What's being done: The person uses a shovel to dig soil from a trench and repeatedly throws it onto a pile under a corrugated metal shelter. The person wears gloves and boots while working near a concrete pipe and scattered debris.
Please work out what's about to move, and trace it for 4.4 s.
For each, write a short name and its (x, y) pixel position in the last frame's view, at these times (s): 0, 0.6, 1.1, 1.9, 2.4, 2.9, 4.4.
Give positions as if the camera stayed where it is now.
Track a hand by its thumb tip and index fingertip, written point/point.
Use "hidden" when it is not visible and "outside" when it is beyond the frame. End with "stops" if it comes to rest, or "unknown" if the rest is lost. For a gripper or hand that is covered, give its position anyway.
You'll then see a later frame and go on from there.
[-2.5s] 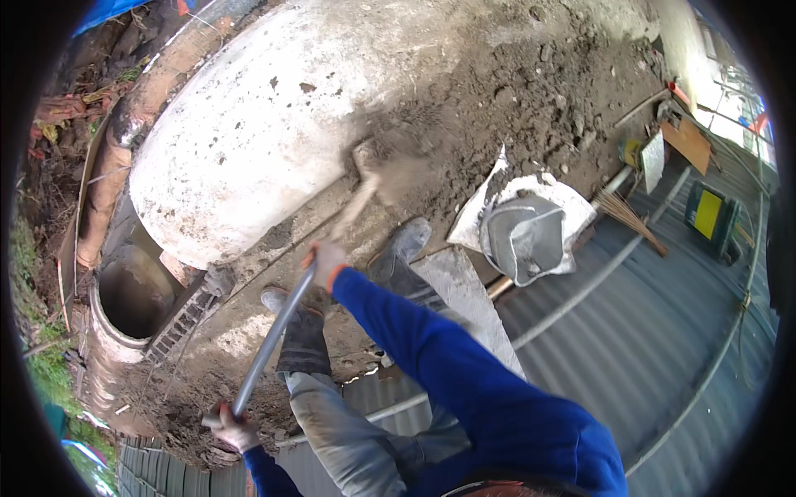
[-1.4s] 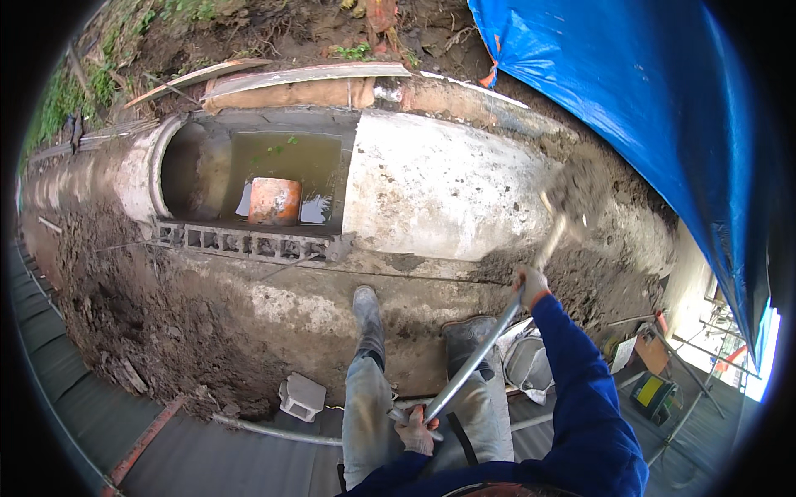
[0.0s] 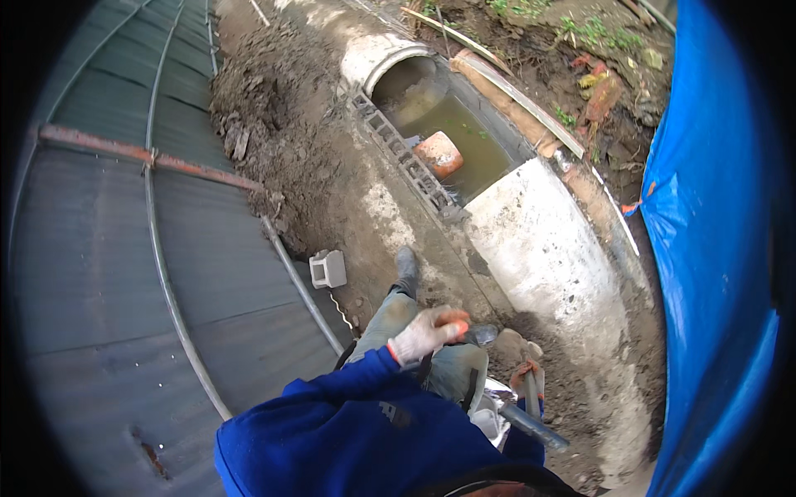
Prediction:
shovel with grey metal T-handle: (531, 388) (447, 281) (367, 241) (418, 257) (382, 229) (347, 207) (263, 173)
left hand: (461, 328)/(464, 316) (439, 265)/(437, 276) (391, 230)/(394, 238) (423, 252)/(424, 257) (390, 226)/(391, 230) (359, 213)/(364, 214) (295, 170)/(302, 170)
right hand: (533, 357)/(531, 363) (462, 278)/(440, 284) (399, 295)/(411, 276) (470, 292)/(467, 307) (433, 270)/(434, 279) (358, 314)/(358, 306) (249, 174)/(251, 167)

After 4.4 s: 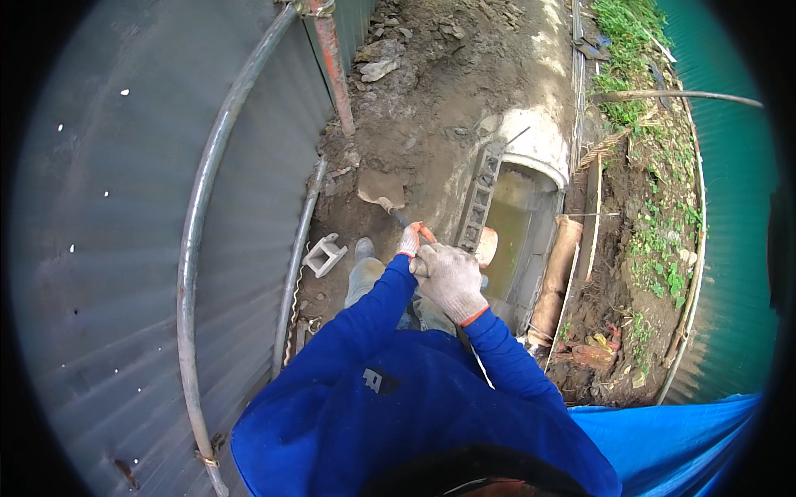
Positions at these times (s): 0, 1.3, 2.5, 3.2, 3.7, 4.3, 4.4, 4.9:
shovel with grey metal T-handle: (403, 220) (319, 170) (355, 230) (358, 199) (361, 191) (360, 216) (361, 216) (365, 223)
left hand: (417, 223)/(423, 237) (303, 121)/(318, 114) (317, 253)/(324, 248) (305, 221)/(310, 217) (306, 203)/(311, 204) (295, 287)/(300, 290) (292, 290)/(299, 294) (306, 301)/(303, 304)
right hand: (418, 269)/(425, 262) (314, 151)/(317, 144) (337, 280)/(342, 270) (321, 249)/(324, 241) (320, 234)/(326, 230) (320, 301)/(314, 286) (329, 302)/(322, 285) (380, 214)/(384, 225)

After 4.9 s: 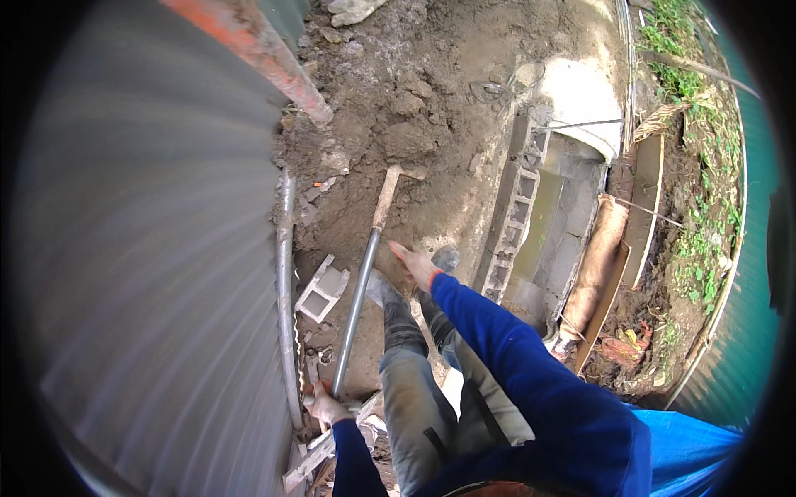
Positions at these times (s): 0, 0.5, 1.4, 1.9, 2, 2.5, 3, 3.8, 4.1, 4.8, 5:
shovel with grey metal T-handle: (371, 248) (379, 254) (364, 378) (500, 283) (599, 241) (733, 258) (695, 262) (657, 242) (666, 230) (681, 186) (684, 184)
left hand: (316, 383)/(312, 383) (333, 394)/(331, 391) (306, 472)/(309, 474) (311, 450)/(313, 456) (346, 431)/(348, 435) (713, 303)/(721, 303) (670, 306)/(682, 305) (315, 302)/(312, 294) (384, 94)/(383, 93) outside outside
right hand: (393, 245)/(398, 252) (371, 224)/(373, 228) (350, 359)/(352, 368) (495, 252)/(491, 264) (597, 204)/(592, 215) (718, 226)/(715, 231) (679, 234)/(675, 241) (647, 229)/(644, 231) (650, 223)/(648, 226) (670, 173)/(662, 184) (671, 167)/(667, 177)

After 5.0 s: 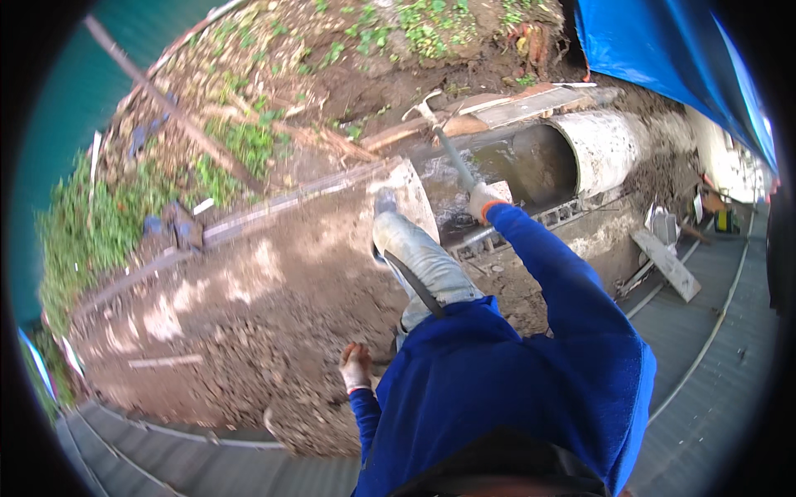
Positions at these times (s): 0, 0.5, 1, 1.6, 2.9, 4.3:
shovel with grey metal T-handle: (455, 159) (417, 124) (394, 107) (384, 102) (385, 119) (347, 60)
left hand: (356, 345)/(352, 342) (327, 165)/(331, 162) (391, 133)/(388, 142) (389, 130)/(387, 135) (391, 153)/(385, 156) (364, 82)/(361, 85)
right hand: (474, 205)/(478, 198) (419, 179)/(430, 156) (367, 152)/(374, 150) (354, 112)/(371, 113) (394, 188)/(398, 184) (280, 80)/(285, 76)

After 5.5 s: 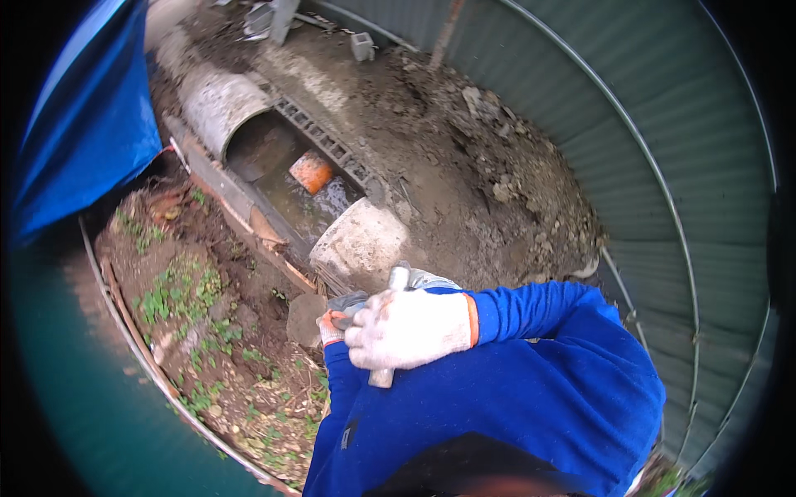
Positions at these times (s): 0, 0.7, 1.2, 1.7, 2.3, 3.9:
shovel with grey metal T-handle: (342, 316) (452, 280) (551, 281) (544, 270) (561, 270) (526, 263)
left hand: (327, 309)/(337, 319) (443, 265)/(439, 270) (539, 294)/(536, 304) (524, 277)/(522, 288) (544, 262)/(538, 249) (481, 266)/(480, 265)
right hand: (380, 362)/(373, 353) (485, 346)/(488, 338) (535, 363)/(540, 353) (521, 313)/(524, 309) (540, 278)/(544, 276) (484, 298)/(486, 285)

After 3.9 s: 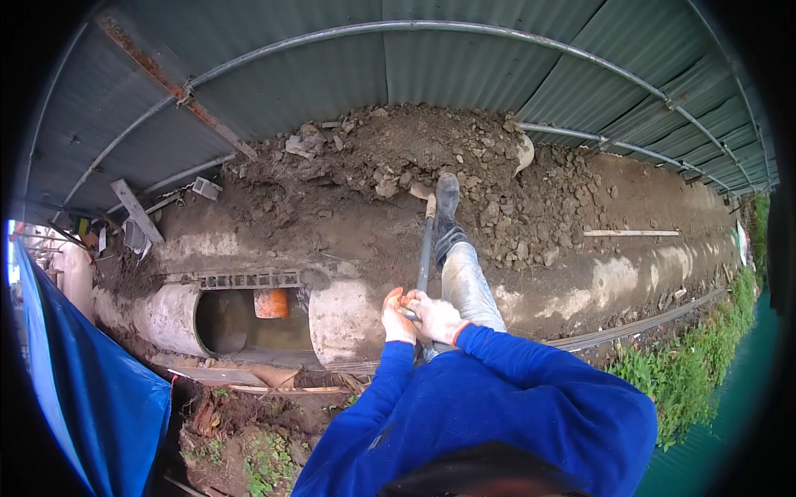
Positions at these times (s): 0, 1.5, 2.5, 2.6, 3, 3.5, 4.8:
shovel with grey metal T-handle: (427, 245) (416, 229) (440, 251) (445, 258) (464, 305) (464, 368) (377, 432)
left hand: (394, 287)/(396, 283) (399, 282)/(392, 280) (420, 349)/(424, 354) (427, 361)/(432, 365) (467, 422)/(471, 424) (518, 458)/(518, 458) (455, 470)/(453, 469)
right hand: (410, 317)/(406, 303) (408, 302)/(399, 275) (431, 221)/(433, 225) (436, 231)/(438, 234) (449, 277)/(453, 281) (439, 340)/(445, 342) (369, 422)/(370, 422)

